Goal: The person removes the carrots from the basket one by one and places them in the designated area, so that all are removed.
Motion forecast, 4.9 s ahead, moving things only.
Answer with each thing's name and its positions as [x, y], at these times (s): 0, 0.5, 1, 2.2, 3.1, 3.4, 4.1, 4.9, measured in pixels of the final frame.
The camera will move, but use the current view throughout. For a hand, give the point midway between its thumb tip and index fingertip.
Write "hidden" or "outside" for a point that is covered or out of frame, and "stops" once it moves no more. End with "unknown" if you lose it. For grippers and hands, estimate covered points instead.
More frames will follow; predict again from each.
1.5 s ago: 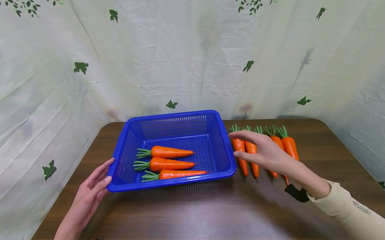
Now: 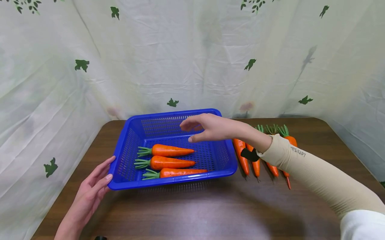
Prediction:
orange carrot with green top: [168, 151] [168, 151] [168, 151] [168, 151] [166, 146] [161, 142] [157, 136] [158, 132]
right hand: [179, 135] [169, 131] [158, 134] [155, 151] [154, 145] [150, 139] [146, 133] [148, 126]

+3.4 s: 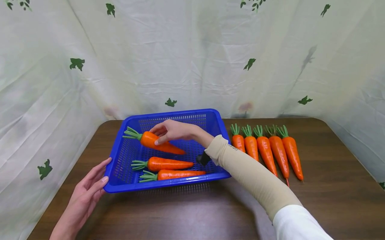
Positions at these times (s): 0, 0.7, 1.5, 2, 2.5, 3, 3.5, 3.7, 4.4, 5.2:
orange carrot with green top: [158, 143] [154, 138] [155, 133] [163, 129] [173, 127] [185, 128] [199, 131] [205, 132] [226, 136] [255, 143]
right hand: [147, 140] [143, 134] [145, 127] [152, 122] [164, 120] [176, 118] [190, 120] [197, 121] [219, 125] [249, 132]

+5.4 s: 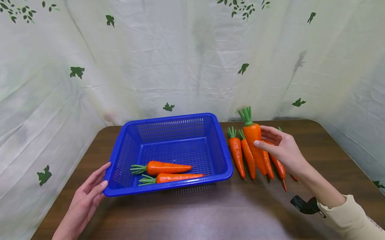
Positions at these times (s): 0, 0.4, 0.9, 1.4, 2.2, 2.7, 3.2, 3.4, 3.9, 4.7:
orange carrot with green top: [256, 145] [268, 147] [284, 146] [296, 146] [304, 152] [301, 154] stops
right hand: [250, 134] [262, 137] [276, 137] [287, 137] [296, 142] [293, 145] [293, 145] [293, 145] [296, 139] [275, 139]

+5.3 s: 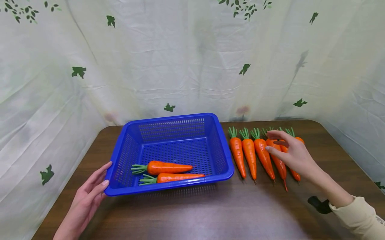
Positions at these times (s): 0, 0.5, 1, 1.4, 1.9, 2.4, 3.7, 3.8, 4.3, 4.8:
right hand: [261, 141] [251, 140] [237, 142] [228, 142] [216, 143] [201, 147] [168, 150] [166, 150] [155, 151] [149, 156]

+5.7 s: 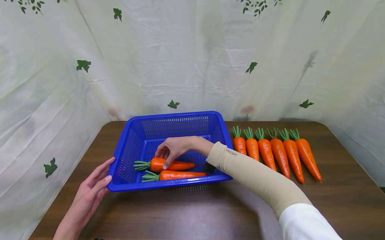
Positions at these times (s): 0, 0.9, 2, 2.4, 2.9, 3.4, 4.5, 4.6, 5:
orange carrot with green top: [167, 165] [166, 159] [156, 143] [155, 141] [157, 135] [162, 129] [194, 119] [198, 120] [209, 124]
right hand: [155, 163] [155, 158] [145, 141] [145, 139] [148, 130] [153, 122] [187, 111] [191, 111] [203, 114]

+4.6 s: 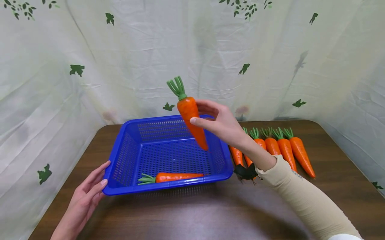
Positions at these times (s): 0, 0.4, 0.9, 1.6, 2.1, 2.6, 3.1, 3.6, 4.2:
orange carrot with green top: [193, 121] [204, 124] [219, 129] [239, 140] [254, 145] [270, 149] [285, 147] [298, 147] [311, 148]
right hand: [186, 112] [198, 115] [213, 121] [233, 131] [247, 136] [263, 140] [279, 138] [291, 138] [303, 139]

